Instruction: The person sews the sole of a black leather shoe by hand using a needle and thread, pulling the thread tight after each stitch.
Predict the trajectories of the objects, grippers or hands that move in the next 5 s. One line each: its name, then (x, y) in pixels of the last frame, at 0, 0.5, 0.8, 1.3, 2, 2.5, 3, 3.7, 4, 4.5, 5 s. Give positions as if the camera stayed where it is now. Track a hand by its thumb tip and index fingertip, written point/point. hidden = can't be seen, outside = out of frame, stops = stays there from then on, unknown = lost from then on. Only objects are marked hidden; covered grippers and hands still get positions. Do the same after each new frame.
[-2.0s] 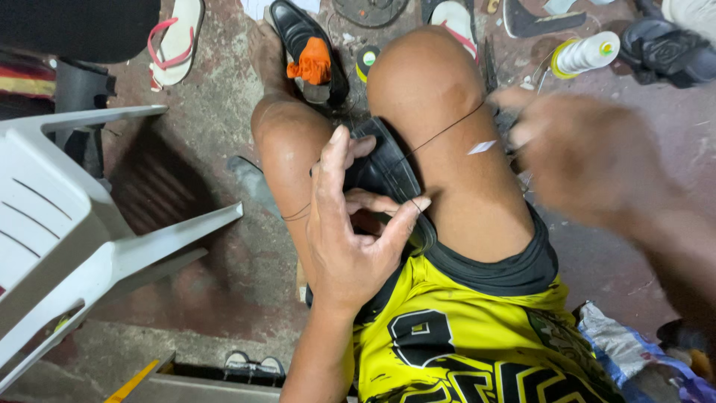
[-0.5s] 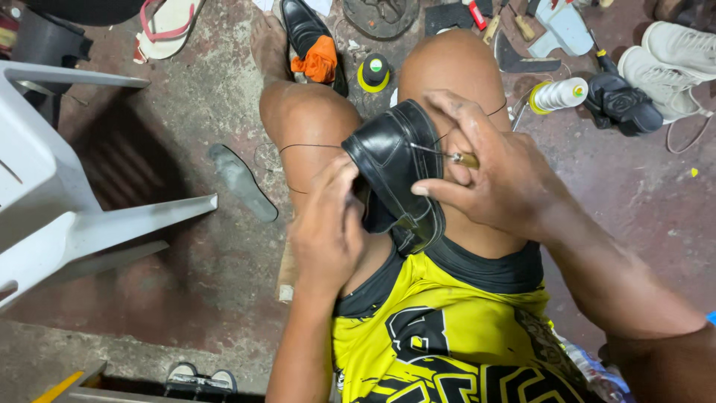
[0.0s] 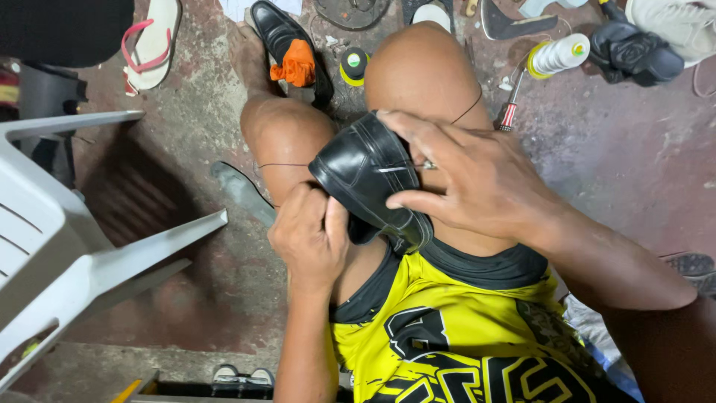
black leather shoe: (367, 179) (359, 182) (361, 185) (354, 184) (368, 173) (367, 180) (357, 170) (352, 168) (357, 163) (354, 159) (345, 159)
wooden-handled stitching awl: (423, 166) (423, 160) (417, 161) (400, 160) (440, 108) (470, 153) (390, 164) (381, 157) (377, 153) (369, 143) (369, 146)
black sewing thread: (284, 165) (289, 195) (304, 203) (427, 96) (279, 193) (414, 86) stops
left hand: (335, 191)/(328, 201) (322, 191)/(306, 211) (274, 192)/(286, 213) (333, 192)/(323, 208) (359, 164)/(358, 157) (351, 171)/(352, 160) (358, 176)/(357, 162) (356, 178)/(357, 161) (359, 175)/(358, 160) (362, 168)/(351, 149) (358, 169)/(348, 149)
right hand: (396, 211)/(395, 113) (397, 197)/(395, 134) (406, 175)/(416, 165) (366, 166)/(378, 172) (443, 68)/(422, 87) (447, 150)/(431, 131) (410, 171)/(386, 154) (416, 167)/(393, 150) (418, 170)/(389, 148) (425, 183)/(391, 150) (409, 155)/(387, 147)

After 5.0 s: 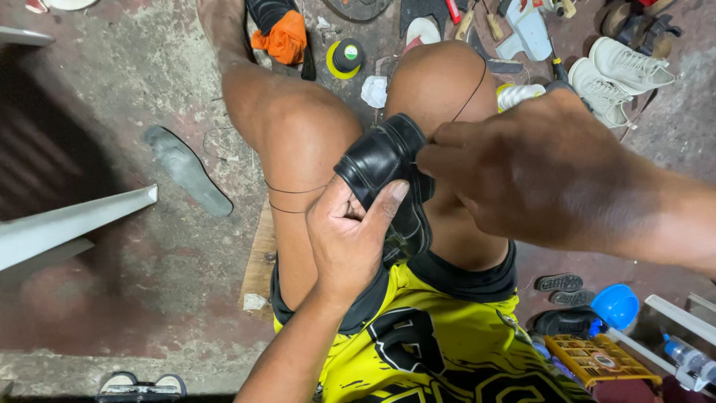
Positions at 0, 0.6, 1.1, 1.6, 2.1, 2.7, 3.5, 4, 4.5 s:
black leather shoe: (387, 174) (400, 209) (434, 205) (451, 212) (415, 209) (409, 204) (429, 196) (427, 201) (428, 195)
wooden-handled stitching awl: (438, 172) (433, 175) (512, 196) (532, 214) (480, 218) (476, 209) (503, 190) (498, 187) (484, 185)
black sewing thread: (468, 101) (301, 189) (293, 212) (387, 230) (325, 214) (317, 219) (313, 214) (319, 210) (314, 206)
left hand: (402, 188)/(391, 164) (326, 214)/(329, 209) (372, 241)/(371, 224) (327, 216)/(347, 225) (400, 211)/(406, 209) (403, 212)/(403, 221) (415, 206)/(417, 211) (418, 206)/(419, 203) (420, 202)/(422, 199)
right hand: (470, 188)/(452, 175) (445, 187)/(445, 165) (504, 205)/(502, 185) (517, 215)/(512, 203) (501, 239)/(501, 221) (506, 239)/(497, 215) (486, 208)/(548, 197) (480, 209)/(532, 187) (482, 208)/(513, 192)

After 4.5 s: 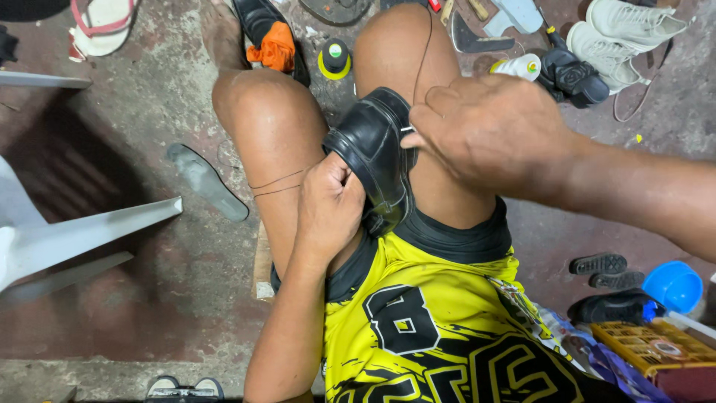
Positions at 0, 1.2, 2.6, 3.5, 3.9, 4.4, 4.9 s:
black leather shoe: (375, 154) (373, 113) (379, 166) (377, 168) (377, 159) (375, 164) (367, 168)
wooden-handled stitching awl: (408, 129) hidden (540, 136) (518, 119) (514, 115) (409, 180) (422, 166)
black sewing thread: (277, 181) (424, 137) (438, 167) (415, 92) (417, 93) (425, 99) (296, 174)
left hand: (367, 161)/(372, 160) (415, 145)/(407, 130) (407, 202)/(385, 138) (421, 204)/(364, 113) (413, 196)/(339, 102) (388, 192)/(336, 117) (252, 239)/(213, 206)
right hand: (412, 151)/(438, 130) (439, 158)/(470, 132) (480, 166)/(481, 170) (554, 47)/(548, 53) (507, 112)/(488, 97) (424, 172)/(405, 139) (376, 193)/(378, 142)

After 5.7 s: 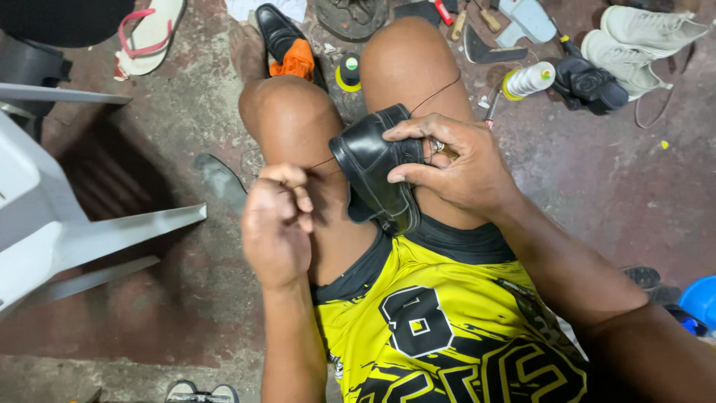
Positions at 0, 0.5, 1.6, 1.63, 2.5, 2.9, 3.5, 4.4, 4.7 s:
black leather shoe: (375, 166) (364, 158) (384, 162) (381, 162) (381, 166) (386, 164) (390, 184) (354, 161) (353, 155)
wooden-handled stitching awl: (439, 147) (416, 140) (451, 161) (451, 163) (478, 151) (467, 153) (441, 171) (562, 108) (554, 101)
black sewing thread: (320, 165) (304, 172) (297, 167) (296, 167) (291, 166) (298, 170) (305, 204) (454, 117) (451, 114)
left hand: (276, 191)/(296, 205) (271, 187)/(250, 215) (370, 162)/(377, 155) (369, 162)/(376, 155) (355, 167)/(353, 160) (369, 170)/(387, 154) (383, 201)/(392, 172) (342, 120)/(362, 108) (343, 118)/(361, 105)
right hand: (394, 180)/(392, 136) (366, 168)/(375, 128) (426, 191)/(427, 112) (430, 194)/(432, 108) (445, 160)/(455, 157) (436, 160)/(449, 157) (414, 161)/(426, 167) (546, 98)/(540, 116) (531, 91)/(526, 111)

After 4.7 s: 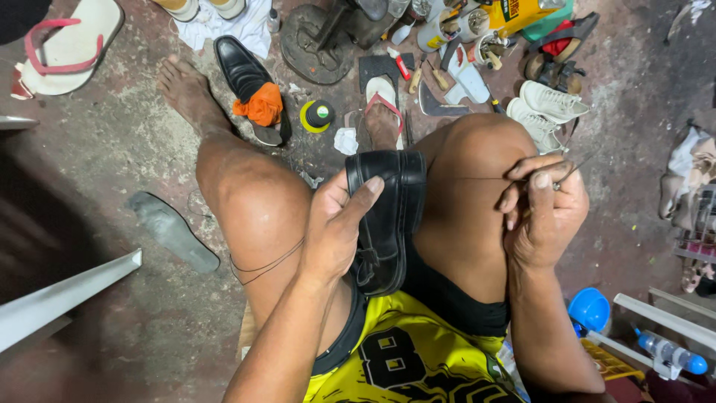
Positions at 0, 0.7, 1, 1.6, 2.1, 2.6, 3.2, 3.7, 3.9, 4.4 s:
black leather shoe: (386, 215) (374, 184) (372, 176) (377, 179) (384, 180) (387, 183) (388, 181) stops
wooden-handled stitching awl: (562, 181) (553, 181) (562, 179) (560, 182) (554, 181) (553, 181) (550, 176) (548, 178) stops
left hand: (378, 181)/(392, 166) (359, 172)/(364, 156) (357, 169)/(363, 155) (362, 164)/(370, 152) (369, 163)/(378, 152) (369, 165)/(380, 156) (361, 164)/(378, 163) (363, 155)/(380, 156) (365, 156)/(380, 158) (370, 148)/(383, 151)
right hand: (545, 172)/(534, 184) (540, 173)/(528, 174) (551, 173)/(532, 181) (548, 175)/(534, 182) (539, 176)/(525, 180) (538, 173)/(524, 178) (534, 169)/(519, 174) (531, 171)/(518, 175) stops

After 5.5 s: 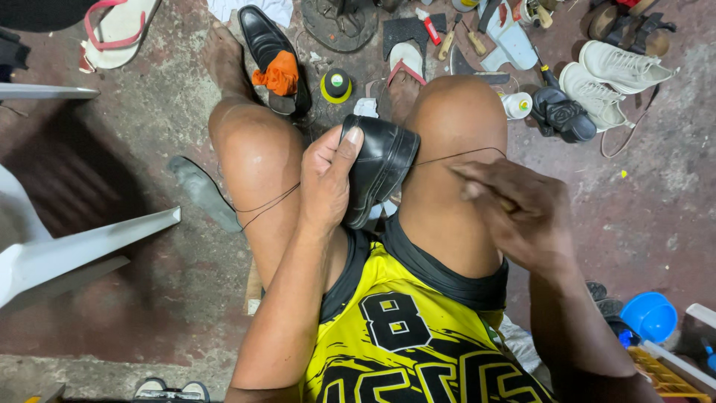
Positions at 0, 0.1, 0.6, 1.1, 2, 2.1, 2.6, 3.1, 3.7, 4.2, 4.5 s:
wooden-handled stitching awl: (498, 196) (469, 189) (407, 165) (404, 167) (406, 166) (405, 167) (411, 170) (405, 172) (404, 183) (405, 180) (456, 174)
black sewing thread: (453, 154) (453, 154) (453, 154) (453, 154) (453, 154) (453, 154) (453, 154) (453, 154) (453, 154) (453, 154) (314, 219)
left hand: (355, 134)/(375, 137) (354, 134)/(375, 138) (355, 133)/(374, 139) (359, 137)/(375, 139) (359, 141)/(375, 141) (358, 140)/(375, 141) (372, 159)/(376, 154) (377, 173)/(375, 167) (379, 184)/(377, 173) (371, 186)/(368, 184) (232, 237)/(248, 247)
right hand: (475, 185)/(465, 162) (449, 182)/(436, 161) (432, 179)/(413, 161) (436, 179)/(418, 164) (435, 190)/(419, 164) (437, 189)/(419, 163) (441, 203)/(423, 169) (436, 205)/(417, 176) (430, 190)/(422, 187) (415, 185)/(428, 177) (444, 179)/(453, 170)

